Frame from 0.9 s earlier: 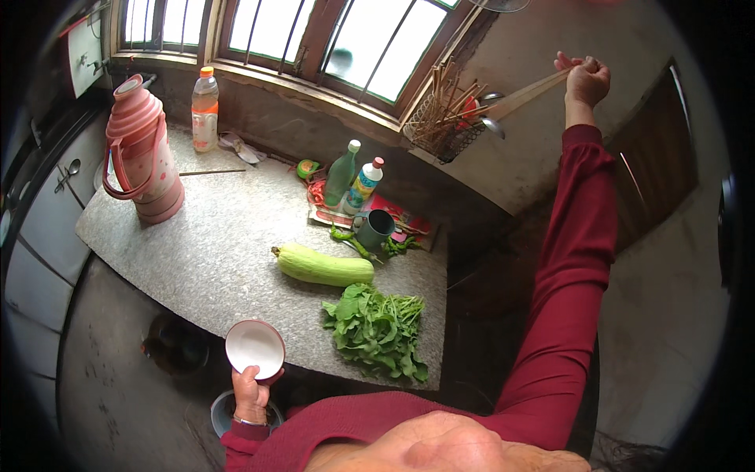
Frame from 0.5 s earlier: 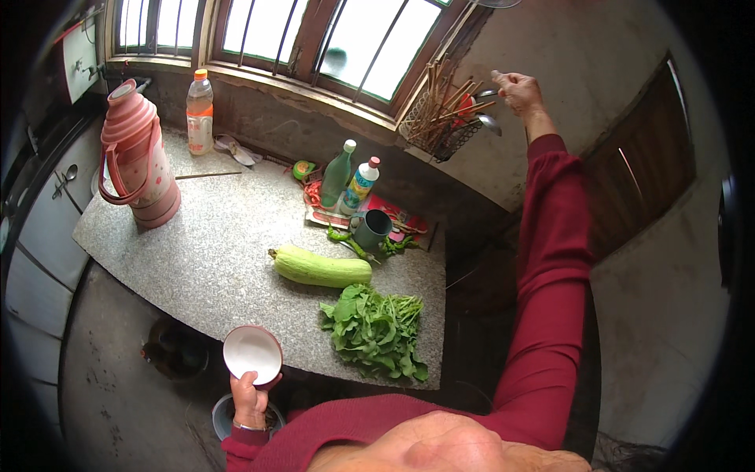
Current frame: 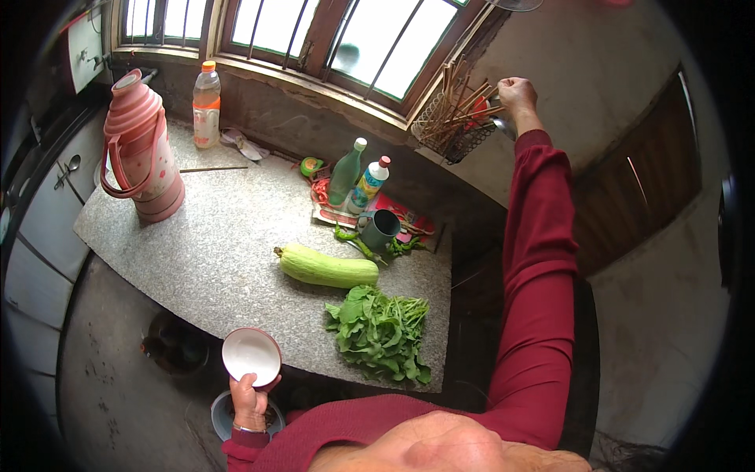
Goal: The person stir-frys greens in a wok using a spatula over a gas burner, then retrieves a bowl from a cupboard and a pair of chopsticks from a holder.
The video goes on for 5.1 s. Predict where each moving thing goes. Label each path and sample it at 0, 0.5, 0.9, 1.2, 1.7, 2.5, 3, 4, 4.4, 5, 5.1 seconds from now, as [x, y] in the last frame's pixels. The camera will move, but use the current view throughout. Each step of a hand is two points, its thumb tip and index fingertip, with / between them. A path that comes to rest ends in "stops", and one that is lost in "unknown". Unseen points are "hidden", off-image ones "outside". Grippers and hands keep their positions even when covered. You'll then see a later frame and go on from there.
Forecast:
stacked white bowls with brown rims: [251, 356] [251, 352] [254, 353] [254, 354] [258, 353] [399, 422] outside hidden hidden hidden hidden
pair of wooden chopsticks: [470, 114] [473, 115] [498, 130] [522, 146] [557, 174] [587, 454] hidden hidden hidden hidden hidden
pair of wooden chopsticks: hidden hidden [464, 106] [464, 105] [517, 96] [596, 411] outside hidden hidden hidden hidden
left hand: [255, 376]/[246, 351] [255, 370]/[247, 348] [257, 371]/[250, 347] [259, 373]/[250, 350] [260, 372]/[253, 346] [387, 439]/[398, 416] outside unknown
right hand: [499, 80]/[502, 87] [509, 99]/[510, 100] [494, 86]/[491, 83] [492, 84]/[490, 86] [570, 90]/[564, 89] [638, 420]/[639, 413] unknown

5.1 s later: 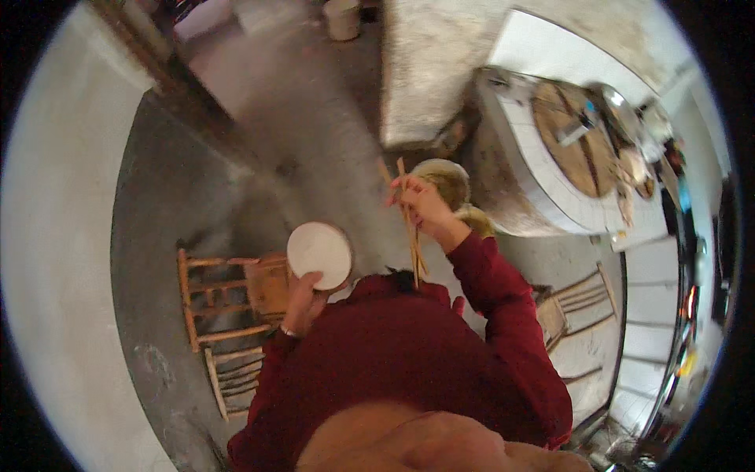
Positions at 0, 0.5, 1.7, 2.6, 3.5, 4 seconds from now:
stacked white bowls with brown rims: [320, 255] [297, 114] [230, 27] [178, 47] [125, 93] [108, 137]
pair of wooden chopsticks: [413, 236] [326, 58] [223, 15] [179, 38] [124, 104] [101, 143]
pair of wooden chopsticks: [407, 224] [321, 49] [218, 17] [164, 44] [111, 108] [103, 156]
left hand: [324, 271]/[320, 253] [293, 116]/[296, 115] [225, 28]/[229, 28] [175, 48]/[174, 52] [128, 88]/[126, 95] [111, 131]/[110, 138]
right hand: [400, 197]/[397, 190] [324, 34]/[325, 32] [219, 14]/[219, 16] [162, 43]/[161, 44] [122, 99]/[121, 100] [110, 145]/[109, 145]

